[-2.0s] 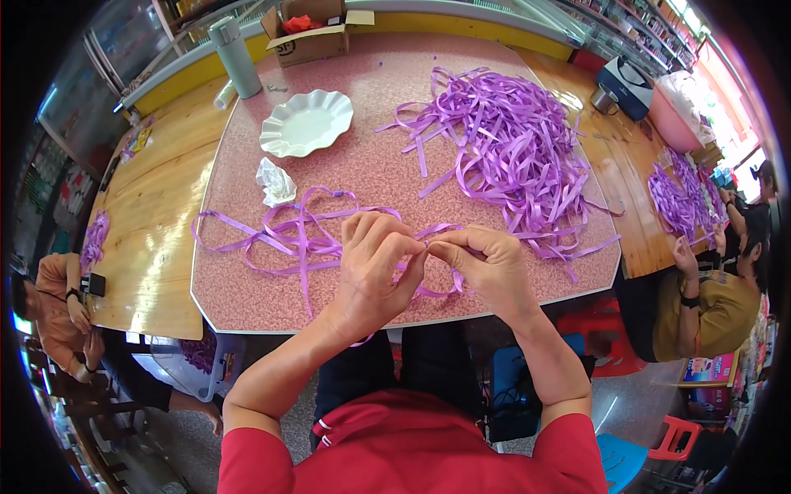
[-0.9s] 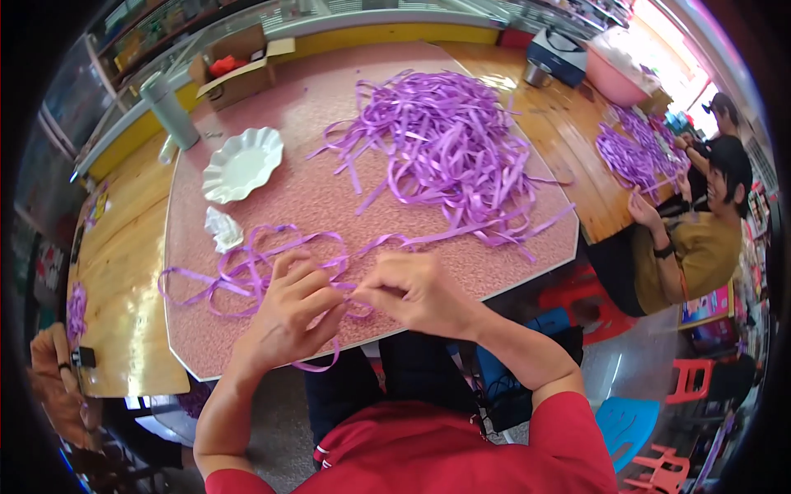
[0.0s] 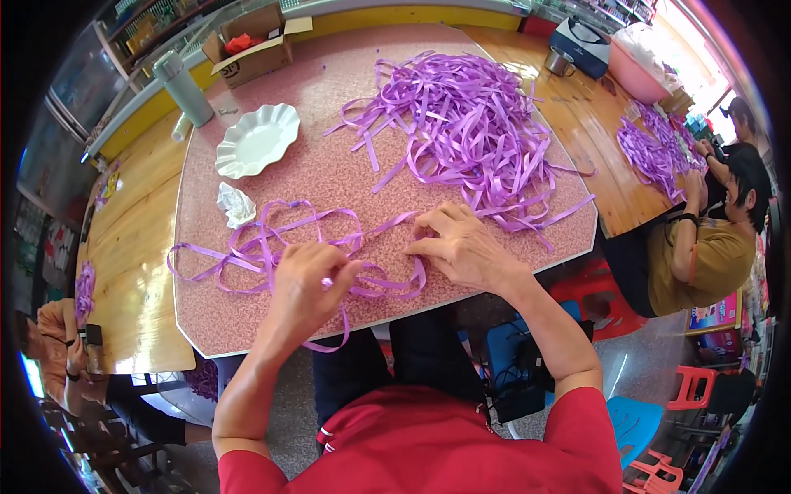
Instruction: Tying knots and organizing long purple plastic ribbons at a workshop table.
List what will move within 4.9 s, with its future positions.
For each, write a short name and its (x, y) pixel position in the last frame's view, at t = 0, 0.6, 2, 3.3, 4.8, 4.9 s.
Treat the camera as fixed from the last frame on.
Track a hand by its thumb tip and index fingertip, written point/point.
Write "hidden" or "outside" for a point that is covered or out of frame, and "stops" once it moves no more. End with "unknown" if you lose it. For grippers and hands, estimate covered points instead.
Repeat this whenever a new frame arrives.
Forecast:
long purple ribbon strand: (365, 284) (396, 252) (382, 232) (454, 230) (405, 249) (408, 249)
left hand: (354, 266)/(343, 267) (399, 254)/(403, 246) (182, 256)/(168, 239) (317, 200)/(346, 181) (400, 262)/(408, 250) (392, 260)/(403, 251)
right hand: (430, 260)/(417, 252) (416, 254)/(408, 241) (549, 222)/(546, 212) (607, 265)/(598, 253) (410, 254)/(408, 242) (411, 254)/(409, 243)

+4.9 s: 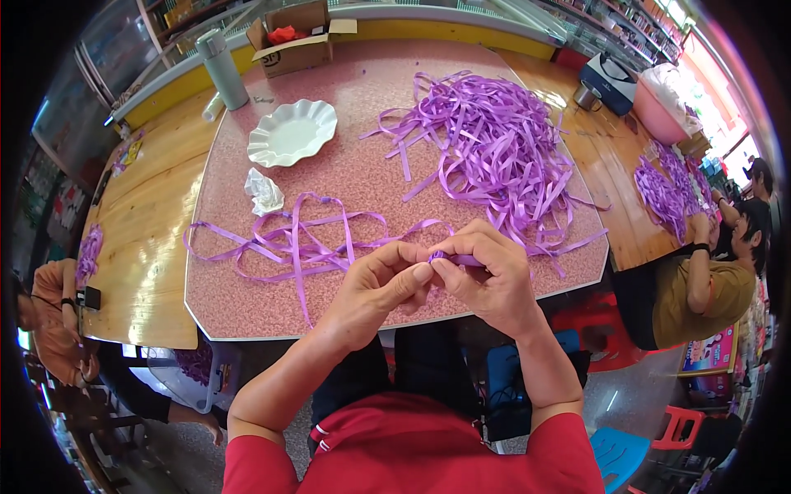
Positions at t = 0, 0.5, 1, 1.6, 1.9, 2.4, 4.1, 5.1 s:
long purple ribbon strand: (438, 258) (434, 266) (428, 268) (430, 268) (431, 270) (428, 280) (432, 268) (426, 274)
left hand: (422, 266)/(432, 260) (426, 270)/(428, 261) (422, 271)/(421, 264) (426, 276)/(425, 269) (426, 276)/(426, 271) (425, 283)/(424, 279) (426, 279)/(426, 264) (420, 279)/(417, 273)
right hand: (440, 263)/(439, 252) (444, 267)/(439, 248) (439, 273)/(432, 258) (444, 273)/(443, 262) (444, 276)/(445, 269) (441, 284)/(438, 276) (438, 274)/(442, 262) (442, 279)/(435, 267)

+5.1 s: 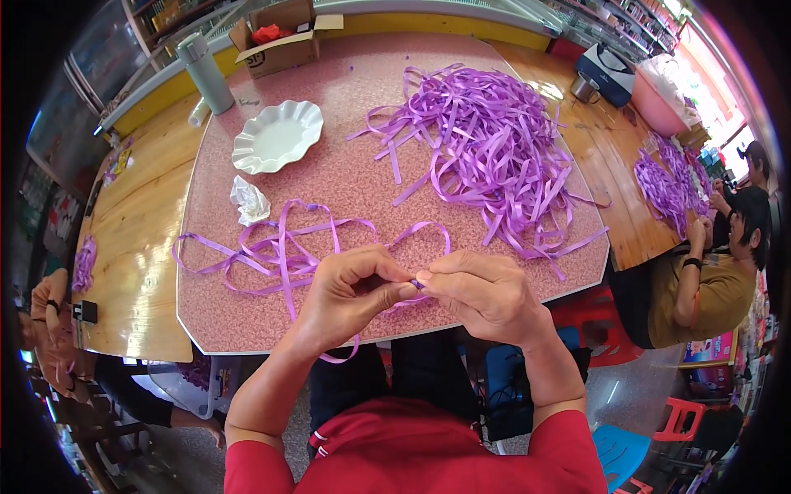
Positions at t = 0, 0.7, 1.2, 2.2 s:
long purple ribbon strand: (418, 288) (415, 274) (419, 272) (408, 279)
left hand: (411, 293)/(409, 287) (411, 280)/(410, 274) (411, 277)/(416, 265) (397, 285)/(394, 271)
right hand: (434, 293)/(426, 282) (424, 277)/(421, 266) (427, 277)/(427, 259) (430, 279)/(432, 268)

